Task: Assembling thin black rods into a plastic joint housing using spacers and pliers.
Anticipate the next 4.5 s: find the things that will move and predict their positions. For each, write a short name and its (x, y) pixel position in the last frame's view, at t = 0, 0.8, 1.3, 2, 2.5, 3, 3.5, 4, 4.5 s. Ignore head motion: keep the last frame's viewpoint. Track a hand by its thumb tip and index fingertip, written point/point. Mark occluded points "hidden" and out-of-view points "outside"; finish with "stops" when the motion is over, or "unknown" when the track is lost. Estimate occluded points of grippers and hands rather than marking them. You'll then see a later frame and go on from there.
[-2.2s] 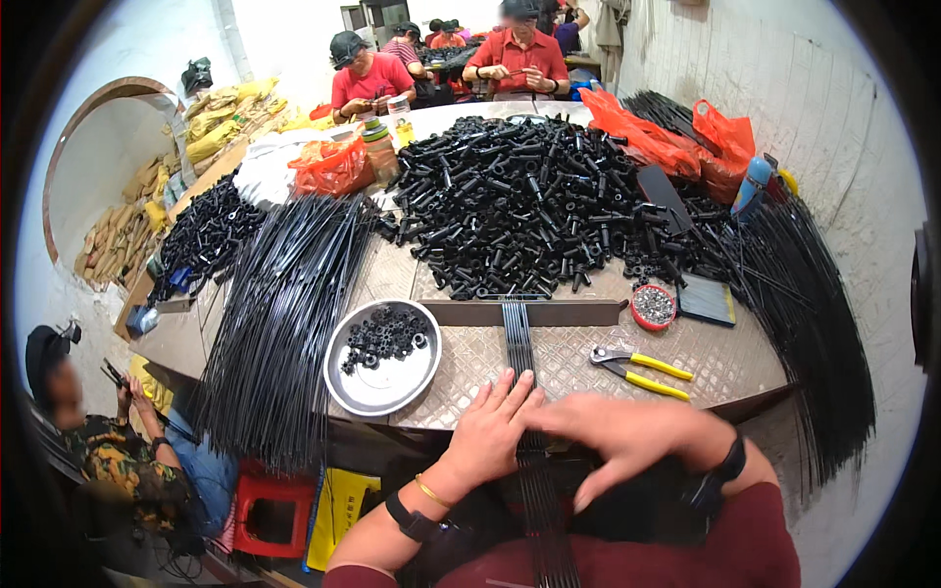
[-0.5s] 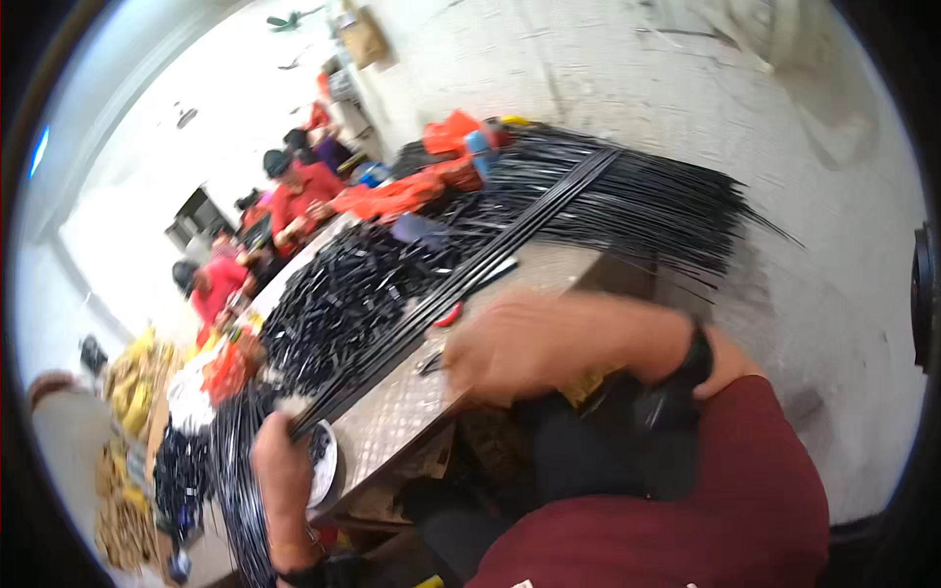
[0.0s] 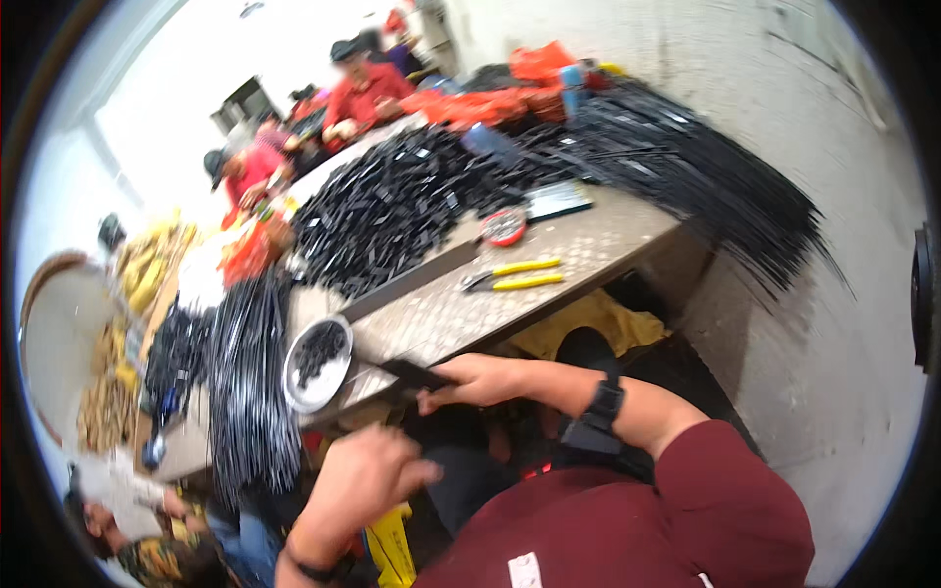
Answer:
bundle of thin black rods threaded with wire: (416, 376) (483, 410) (485, 417) (487, 424) (506, 394) (498, 390) (486, 421) (499, 410) (478, 415)
left hand: (430, 474)/(410, 462) (467, 380)/(495, 385) (447, 359)/(465, 361) (454, 368)/(469, 369) (465, 367)/(477, 362) (463, 352)/(479, 362) (456, 365)/(474, 369) (468, 367)/(478, 359) (449, 417)/(448, 401)
right hand: (428, 404)/(422, 404) (498, 418)/(494, 413) (469, 348)/(465, 337) (472, 348)/(475, 347) (490, 343)/(491, 346) (497, 396)/(490, 389) (476, 405)/(473, 412) (481, 398)/(474, 393) (466, 400)/(465, 404)

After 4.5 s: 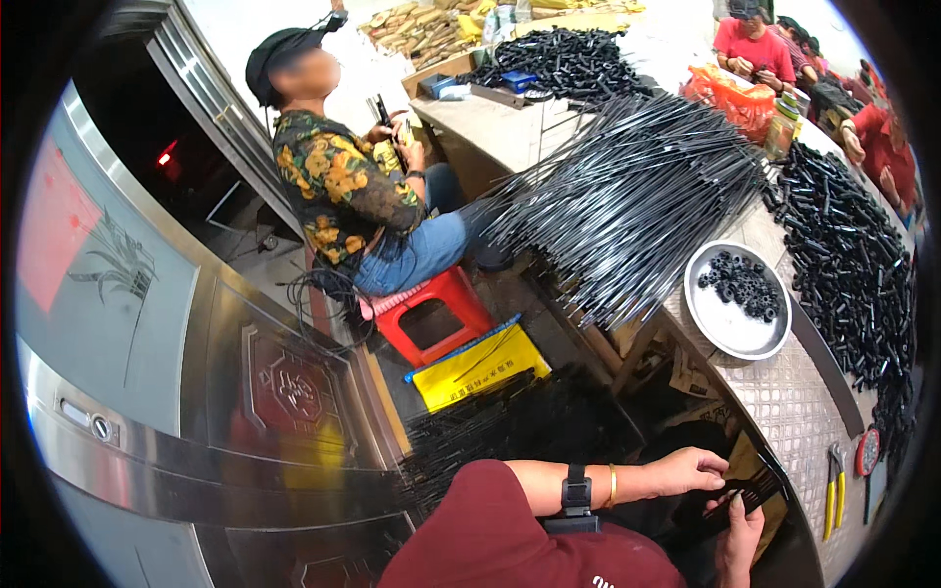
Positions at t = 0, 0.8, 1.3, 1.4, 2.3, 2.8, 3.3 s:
bundle of thin black rods threaded with wire: (720, 510) (708, 518) (707, 520) (708, 520) (701, 538) (715, 536) (713, 532)
left hand: (719, 484)/(727, 464) (675, 474)/(694, 465) (674, 472)/(693, 469) (674, 471)/(693, 468) (767, 397)/(771, 394) (804, 237)/(804, 237) (784, 281)/(784, 264)

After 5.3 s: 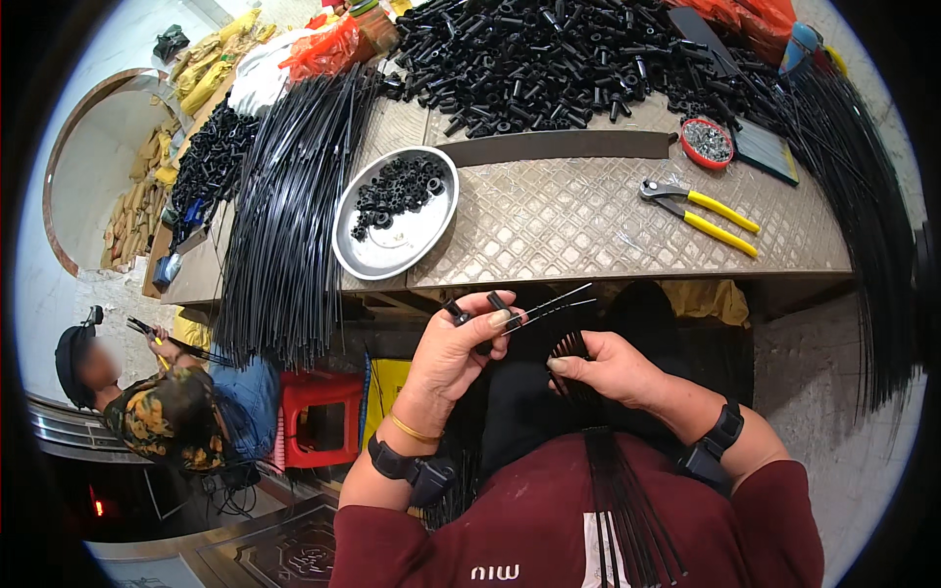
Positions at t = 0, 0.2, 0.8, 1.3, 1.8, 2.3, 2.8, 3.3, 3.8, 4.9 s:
black plastic joint housing: (498, 304) (502, 304) (514, 311) (525, 308) (529, 300) (548, 310) (549, 303) (552, 304) (520, 306) (523, 312)
black plastic flanged tube: (457, 312) (457, 311) (468, 333) (493, 340) (480, 320) (498, 320) (500, 318) (492, 309) (481, 258) (504, 273)
left hand: (501, 314)/(507, 299) (503, 318)/(504, 307) (507, 340)/(522, 317) (544, 335)/(530, 299) (539, 330)/(532, 288) (552, 332)/(545, 306) (554, 333)/(549, 310) (520, 333)/(520, 288) (494, 271)/(492, 248) (511, 298)/(522, 269)
right hand: (553, 360)/(552, 366) (551, 362)/(551, 368) (555, 365)/(554, 369) (556, 368)/(557, 372) (557, 359)/(554, 353) (561, 347)/(547, 337) (567, 341)/(547, 322) (570, 344)/(551, 326) (550, 353)/(530, 330) (546, 348)/(530, 335)

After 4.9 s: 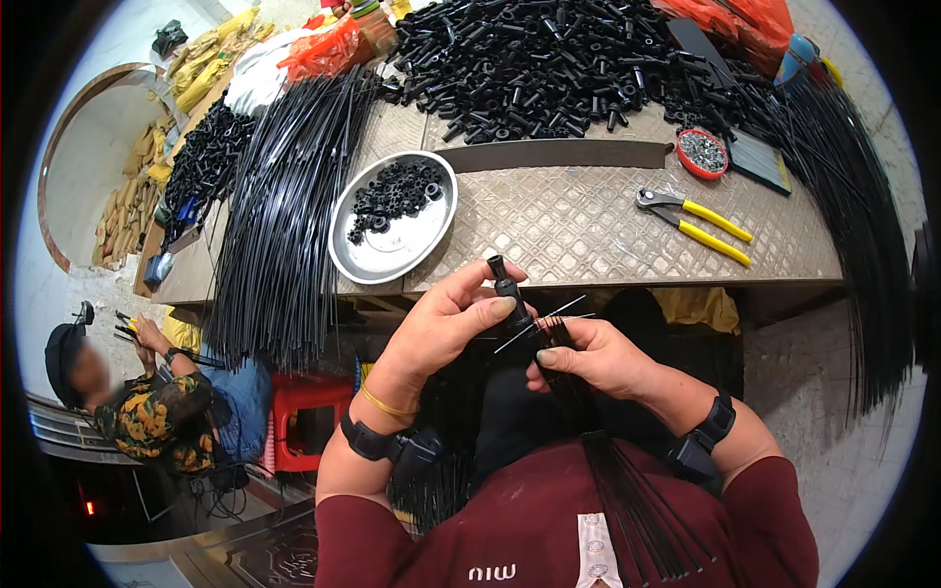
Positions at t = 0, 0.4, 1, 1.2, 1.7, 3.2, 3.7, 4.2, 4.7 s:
bundle of thin black rods threaded with wire: (585, 422) (590, 422) (597, 424) (598, 423) (597, 421) (604, 418) stops
black plastic joint housing: (520, 318) (519, 322) (524, 331) (526, 324) (522, 329) (531, 335) (532, 326) (530, 332) (536, 342)
black plastic flanged tube: (503, 279) (496, 290) (500, 293) (500, 288) (501, 289) (503, 296) (509, 287) (505, 298) (512, 303)
left hand: (509, 304)/(520, 275) (509, 321)/(511, 285) (544, 357)/(486, 260) (546, 352)/(492, 267) (535, 352)/(519, 318) (537, 356)/(536, 321) (534, 350)/(534, 309) (537, 362)/(533, 318) (535, 371)/(546, 331)
right hand: (542, 354)/(526, 341) (544, 357)/(524, 340) (546, 361)/(526, 351) (548, 360)/(529, 348) (542, 364)/(532, 354) (546, 360)/(535, 361) (551, 352)/(537, 352) (552, 359)/(539, 357) (555, 366)/(531, 363)

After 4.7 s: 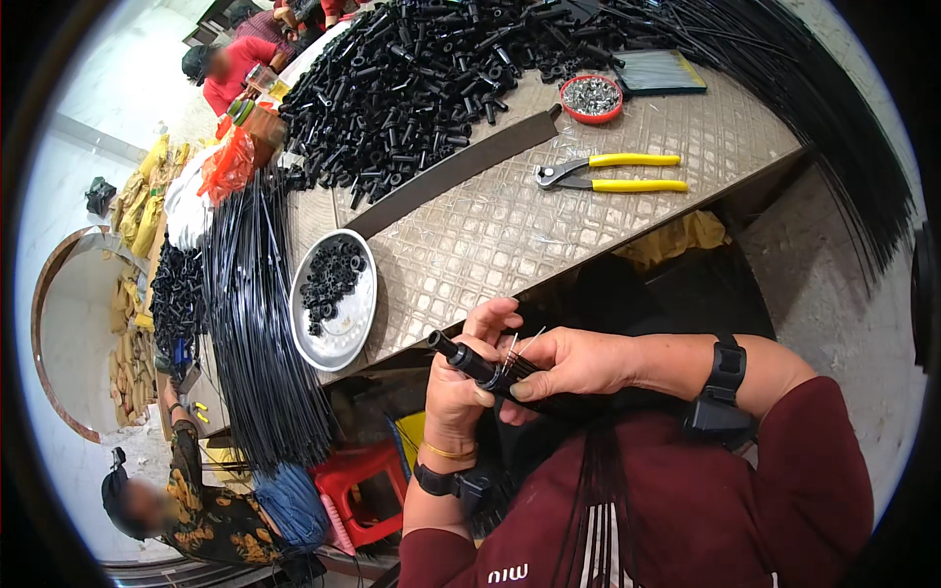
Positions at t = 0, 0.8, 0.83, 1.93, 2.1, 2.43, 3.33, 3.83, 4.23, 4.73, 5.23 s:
bundle of thin black rods threaded with wire: (585, 417) (596, 424) (597, 427) (504, 416) (498, 407) (492, 415) (484, 423) (476, 411) (472, 411) (466, 418) (418, 418)
black plastic joint housing: (488, 373) (500, 333) (500, 334) (484, 351) (481, 358) (476, 372) (464, 364) (450, 369) (444, 367) (452, 382) (422, 395)
black plastic flanged tube: (448, 348) (468, 300) (466, 298) (445, 328) (442, 335) (438, 351) (434, 349) (411, 354) (404, 351) (409, 375) (393, 388)
left hand: (494, 402)/(494, 359) (542, 481)/(528, 438) (568, 497)/(566, 465) (515, 368)/(491, 343) (511, 372)/(487, 348) (507, 385)/(484, 358) (492, 376)/(467, 356) (470, 385)/(446, 350) (449, 388)/(449, 355) (404, 428)/(449, 366) (454, 388)/(429, 379)
right hand: (515, 388)/(496, 391) (523, 361)/(489, 329) (521, 358)/(489, 327) (531, 382)/(512, 361) (530, 382)/(522, 367) (519, 386)/(514, 374) (505, 386)/(509, 375) (489, 388)/(495, 382) (477, 389)/(488, 376) (481, 394)/(493, 381) (465, 396)/(470, 386)

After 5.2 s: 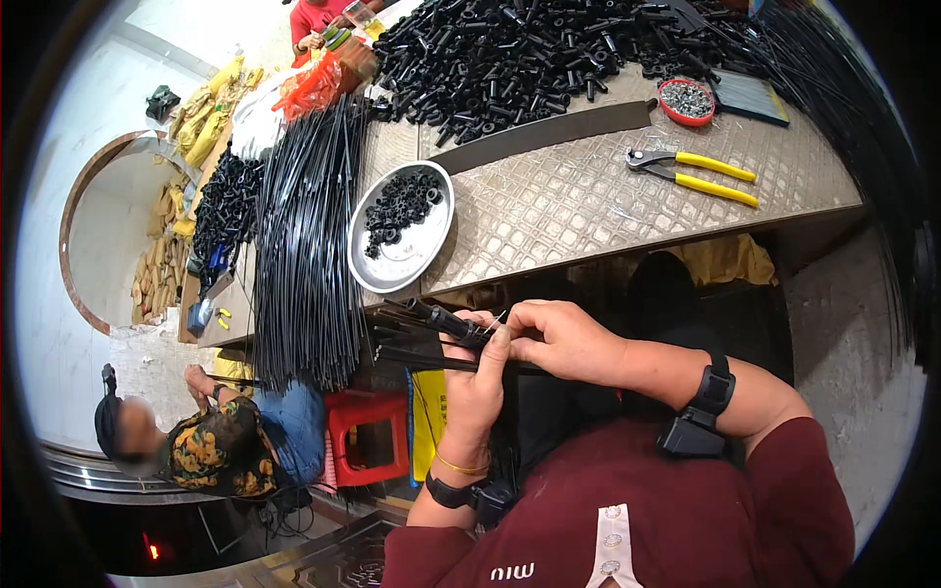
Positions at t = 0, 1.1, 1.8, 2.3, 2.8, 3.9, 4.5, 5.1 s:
bundle of thin black rods threaded with wire: (459, 356) (479, 358) (491, 354) (495, 349) (521, 342) (547, 374) (504, 350) (451, 359)
black plastic joint housing: (469, 334) (488, 333) (497, 329) (505, 325) (532, 319) (571, 356) (511, 336) (456, 338)
black plastic flanged tube: (443, 319) (456, 311) (468, 308) (480, 300) (513, 292) (564, 337) (484, 313) (420, 321)
yellow-handled pliers: (687, 171) (687, 171) (687, 171) (687, 171) (685, 170) (644, 298) (593, 282) (523, 316)
left hand: (503, 333)/(481, 319) (533, 343)/(512, 325) (546, 341)/(529, 330) (550, 338)/(534, 323) (573, 341)/(557, 324) (599, 373)/(599, 353) (557, 345)/(537, 327) (509, 344)/(480, 328)
right hand: (511, 344)/(517, 337) (547, 348)/(540, 338) (551, 324)/(546, 320) (557, 348)/(556, 331) (698, 194)/(709, 175) (684, 266)/(672, 254) (642, 269)/(629, 256) (527, 354)/(521, 340)

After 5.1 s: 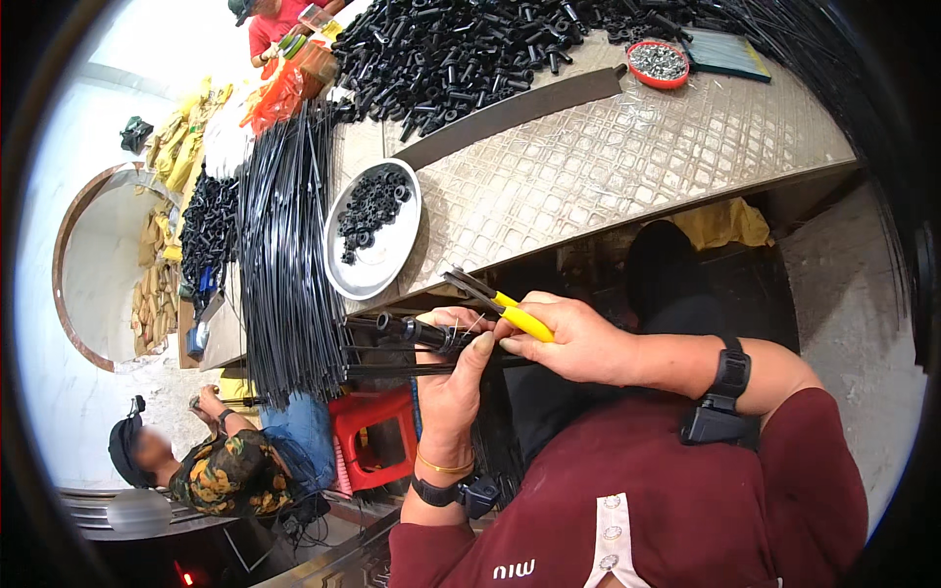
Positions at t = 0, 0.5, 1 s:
black plastic flanged tube: (397, 325) (408, 331) (412, 339)
left hand: (492, 338)/(459, 325) (497, 351)/(472, 340) (499, 350)/(476, 344)
right hand: (511, 346)/(505, 333) (494, 353)/(500, 347) (487, 358)/(508, 335)

